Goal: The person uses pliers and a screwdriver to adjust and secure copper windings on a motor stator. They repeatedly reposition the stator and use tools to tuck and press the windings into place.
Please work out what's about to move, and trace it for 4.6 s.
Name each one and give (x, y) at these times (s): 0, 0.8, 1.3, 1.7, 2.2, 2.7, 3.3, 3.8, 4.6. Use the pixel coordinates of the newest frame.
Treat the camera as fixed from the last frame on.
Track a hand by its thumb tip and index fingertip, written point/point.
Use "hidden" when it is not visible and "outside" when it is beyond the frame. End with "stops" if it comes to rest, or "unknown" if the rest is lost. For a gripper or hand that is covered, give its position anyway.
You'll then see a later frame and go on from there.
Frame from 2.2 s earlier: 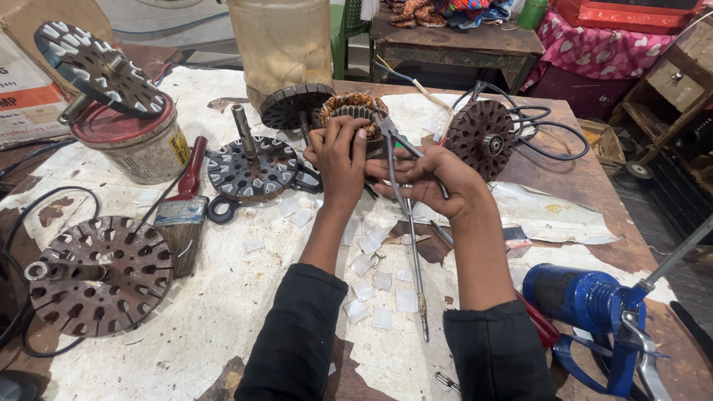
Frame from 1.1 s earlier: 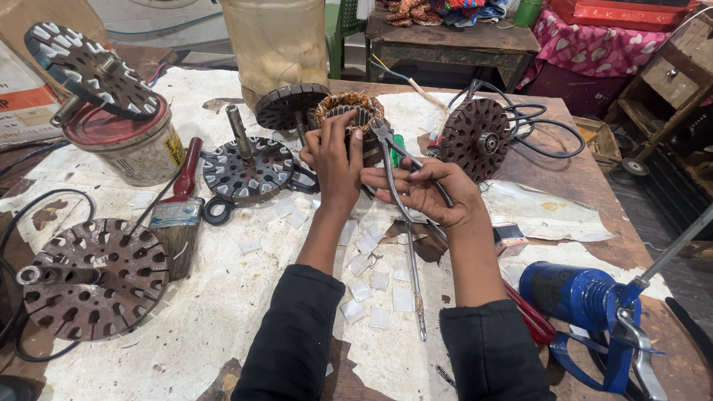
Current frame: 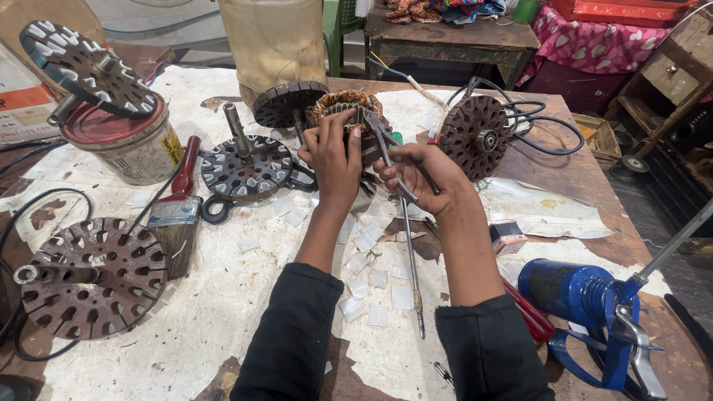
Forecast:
metal cutting pliers: (384, 145) (376, 146) (407, 120) (428, 125) (416, 136) (399, 155) (392, 161) stops
right hand: (396, 146)/(384, 150) (366, 165)/(372, 166) (391, 160)/(406, 151) (419, 145)/(429, 136) (421, 162)/(402, 140) (415, 179)/(397, 167) (409, 181)/(394, 177) stops

